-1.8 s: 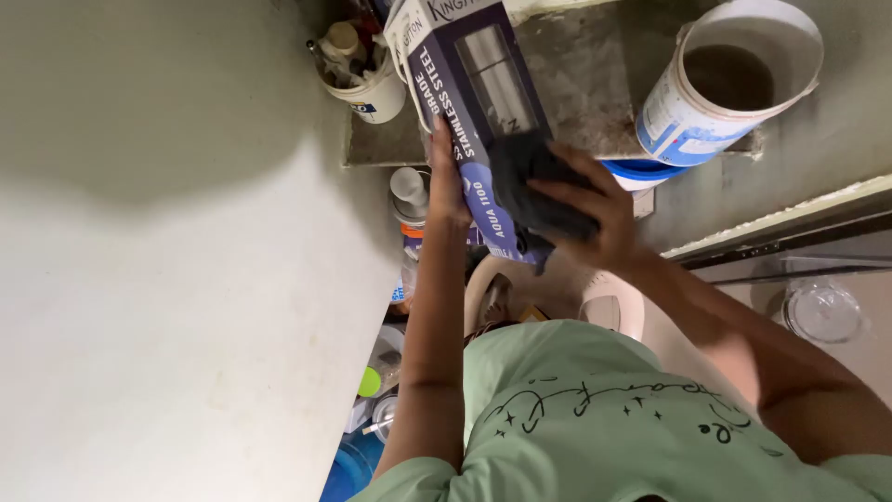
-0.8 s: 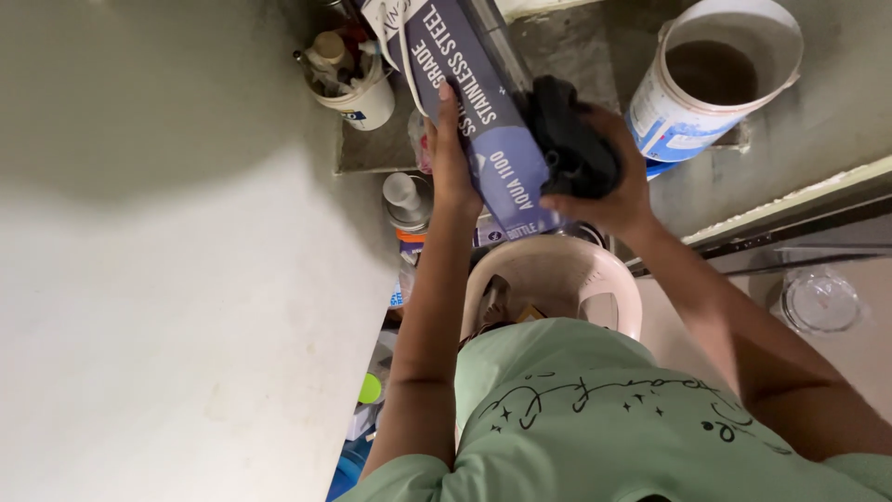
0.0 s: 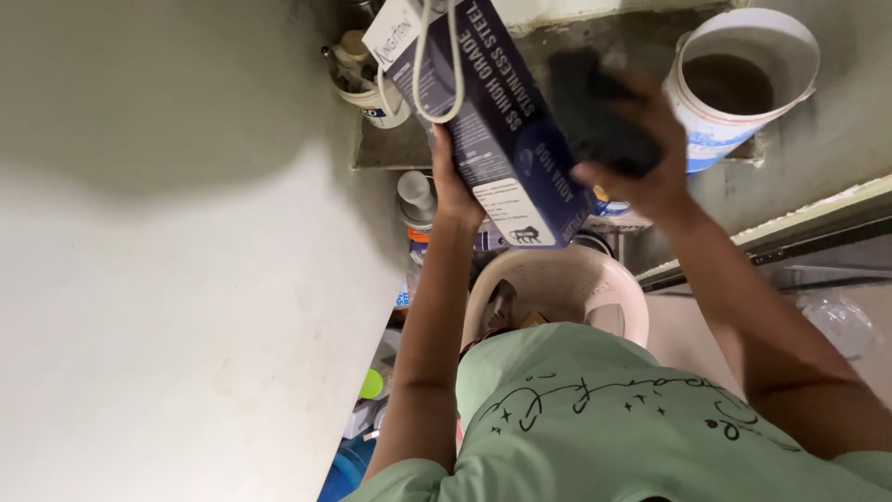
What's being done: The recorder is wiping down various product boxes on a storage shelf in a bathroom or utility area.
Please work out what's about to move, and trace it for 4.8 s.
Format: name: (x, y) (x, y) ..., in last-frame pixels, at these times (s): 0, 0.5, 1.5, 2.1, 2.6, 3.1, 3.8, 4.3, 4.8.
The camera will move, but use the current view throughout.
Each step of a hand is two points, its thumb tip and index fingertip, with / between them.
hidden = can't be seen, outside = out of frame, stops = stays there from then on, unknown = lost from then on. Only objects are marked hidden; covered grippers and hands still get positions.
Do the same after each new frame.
purple Kingston bottle box: (488, 119) (520, 144) (494, 136) (374, 107) (405, 123) (436, 138) (448, 129) (467, 134) (419, 128)
dark grey cleaning cloth: (599, 114) (579, 28) (537, 45) (527, 161) (519, 106) (514, 103) (454, 125) (457, 10) (482, 167)
left hand: (435, 126)/(479, 106) (508, 155)/(510, 135) (471, 144)/(499, 131) (346, 133)/(383, 98) (347, 144)/(408, 103) (378, 151)/(438, 123) (391, 139)/(457, 117) (420, 150)/(463, 138) (365, 139)/(419, 113)
right hand: (578, 174)/(598, 111) (545, 73)/outside (526, 115)/(538, 25) (516, 211)/(527, 157) (518, 152)/(533, 91) (502, 154)/(516, 96) (458, 189)/(440, 126) (424, 34)/outside (487, 221)/(481, 169)

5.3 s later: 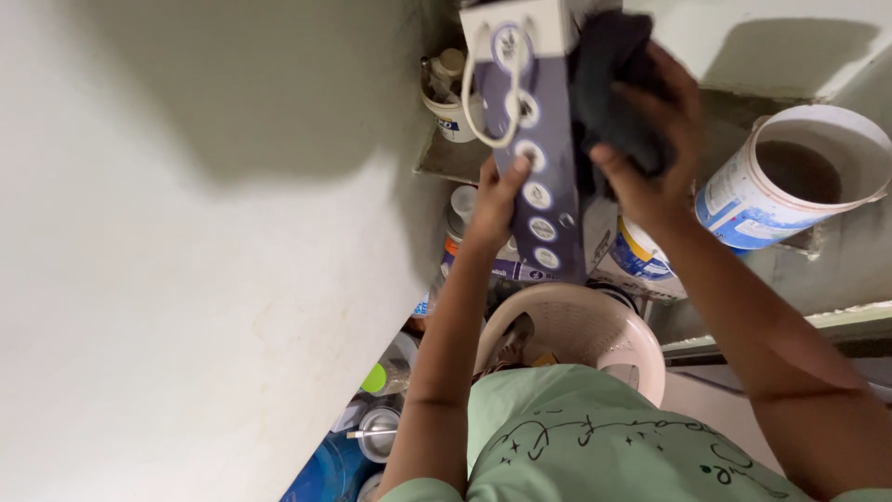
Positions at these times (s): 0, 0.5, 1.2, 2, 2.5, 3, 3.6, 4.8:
purple Kingston bottle box: (537, 146) (563, 122) (542, 139) (540, 118) (543, 136) (534, 138) (562, 156) (466, 136)
dark grey cleaning cloth: (616, 95) (678, 65) (604, 126) (642, 126) (627, 126) (646, 127) (623, 70) (627, 163)
left hand: (524, 159)/(521, 152) (543, 196)/(483, 119) (542, 194)/(486, 132) (543, 185)/(477, 131) (496, 159)/(481, 149) (501, 144)/(538, 145) (532, 164)/(546, 158) (416, 154)/(452, 126)
right hand: (587, 154)/(612, 87) (684, 72)/outside (615, 176)/(617, 130) (636, 175)/(634, 128) (620, 146)/(643, 100) (665, 145)/(665, 104) (596, 124)/(620, 69) (609, 187)/(633, 152)

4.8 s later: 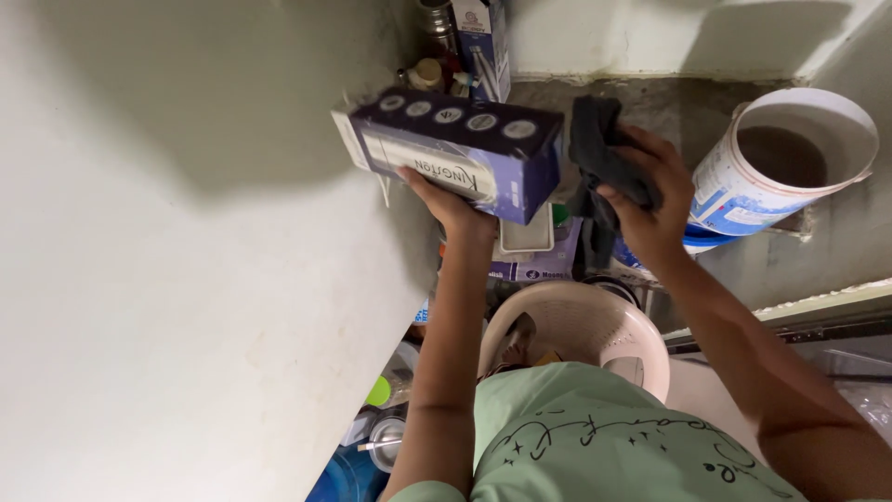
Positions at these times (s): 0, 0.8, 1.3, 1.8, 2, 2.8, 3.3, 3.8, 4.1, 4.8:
purple Kingston bottle box: (449, 151) (472, 163) (465, 163) (513, 138) (518, 138) (544, 143) (552, 123) (528, 139) (511, 135) (520, 185)
dark grey cleaning cloth: (606, 165) (573, 122) (595, 119) (608, 119) (612, 120) (576, 117) (678, 45) (636, 101) (629, 123) (604, 185)
left hand: (401, 173)/(434, 142) (421, 170)/(452, 147) (448, 159)/(447, 153) (479, 183)/(491, 148) (486, 188)/(529, 173) (527, 162)/(552, 171) (554, 202)/(480, 114) (531, 183)/(475, 119) (523, 183)/(459, 138) (534, 228)/(481, 196)
right hand: (592, 189)/(611, 153) (580, 155)/(576, 126) (580, 146)/(598, 114) (600, 137)/(619, 105) (603, 136)/(626, 103) (565, 166)/(571, 127) (680, 7)/outside (622, 121)/(635, 76) (615, 142)/(621, 102) (612, 196)/(600, 181)

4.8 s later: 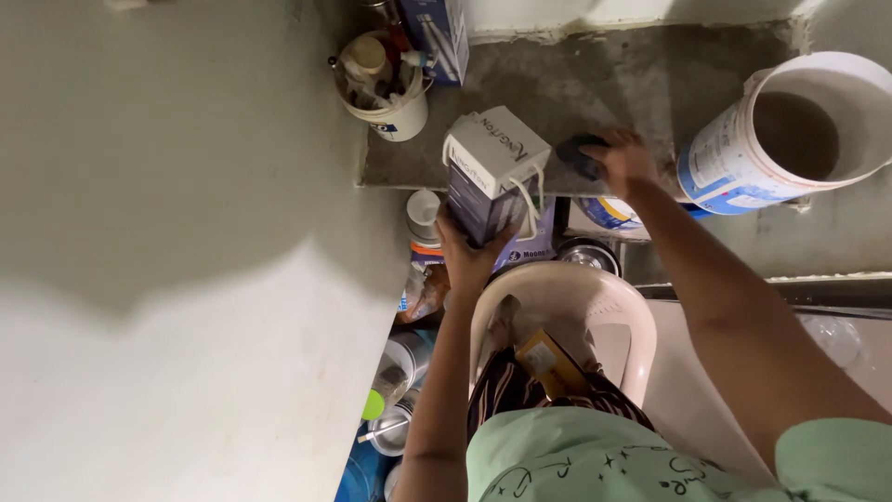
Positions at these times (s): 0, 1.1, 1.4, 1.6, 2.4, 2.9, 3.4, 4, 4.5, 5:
purple Kingston bottle box: (491, 181) (703, 9) outside hidden hidden hidden hidden hidden hidden hidden
left hand: (513, 228)/(449, 199) (677, 111)/(607, 29) outside unknown
right hand: (592, 164)/(577, 149) (813, 109)/outside unknown

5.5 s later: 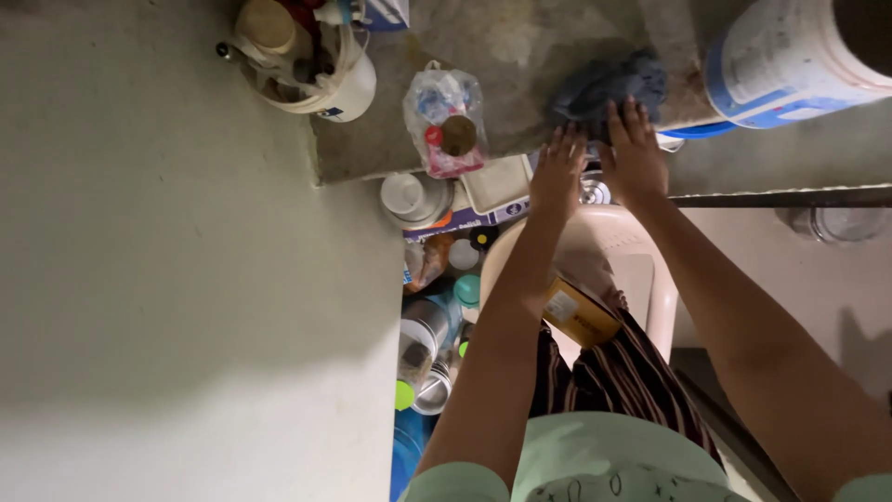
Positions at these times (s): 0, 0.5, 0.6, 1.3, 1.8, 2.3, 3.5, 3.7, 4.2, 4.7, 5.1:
blue and white Poppy bottle box: (386, 14) outside outside outside (493, 21) (626, 301) outside outside outside outside outside
left hand: (582, 164)/(582, 133) (492, 110)/(479, 64) (446, 85)/(428, 39) outside (520, 104)/(440, 59) (656, 286)/(563, 247) (733, 374)/(756, 339) (753, 388)/(761, 334) (745, 376)/(759, 327) (748, 371)/(692, 292) (752, 373)/(700, 293)
right hand: (598, 146)/(611, 103) (503, 86)/(513, 30) (464, 61)/(463, 7) outside (534, 88)/(533, 56) (637, 284)/(658, 234) outside outside outside/(889, 345) outside (887, 339)/(874, 302)

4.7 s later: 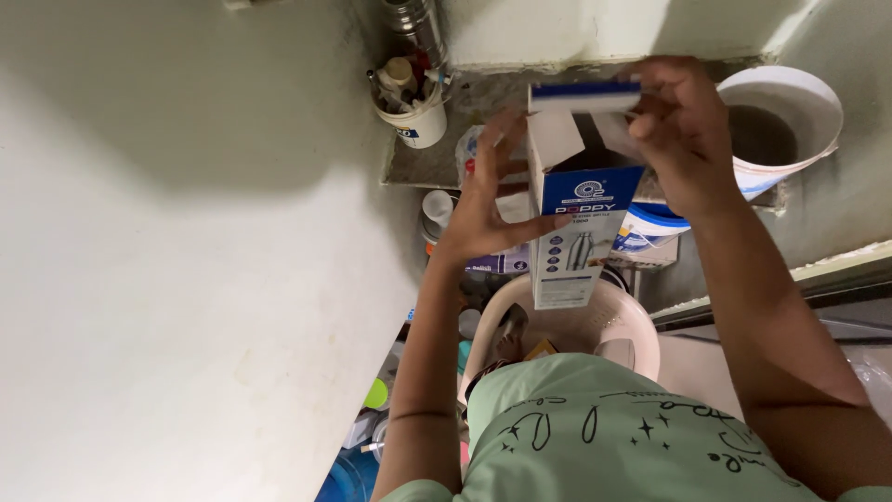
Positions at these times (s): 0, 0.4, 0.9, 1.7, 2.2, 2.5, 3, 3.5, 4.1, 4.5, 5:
dark grey cleaning cloth: (505, 94) (505, 94) (505, 94) (505, 94) (505, 94) (607, 132) (603, 115) (564, 167) (587, 56) (558, 91) (597, 182)
blue and white Poppy bottle box: (578, 202) (578, 217) (582, 217) (554, 185) (510, 199) (508, 209) (513, 196) (551, 130) (563, 192) (558, 165) (559, 107)
left hand: (564, 220)/(513, 106) (565, 218)/(513, 98) (568, 215)/(553, 129) (511, 181)/(528, 176) (462, 188)/(509, 191) (462, 196)/(503, 201) (469, 178)/(514, 188) (506, 134)/(568, 152) (532, 137)/(565, 159) (505, 130)/(553, 139) (507, 102)/(573, 104)
right hand: (647, 131)/(636, 69) (622, 145)/(609, 111) (619, 152)/(606, 142) (573, 165)/(574, 131) (591, 177)/(614, 138) (597, 181)/(613, 136) (634, 176)/(633, 144) (553, 241)/(571, 160) (564, 87)/(602, 31) (555, 121)/(590, 66) (575, 211)/(601, 163)

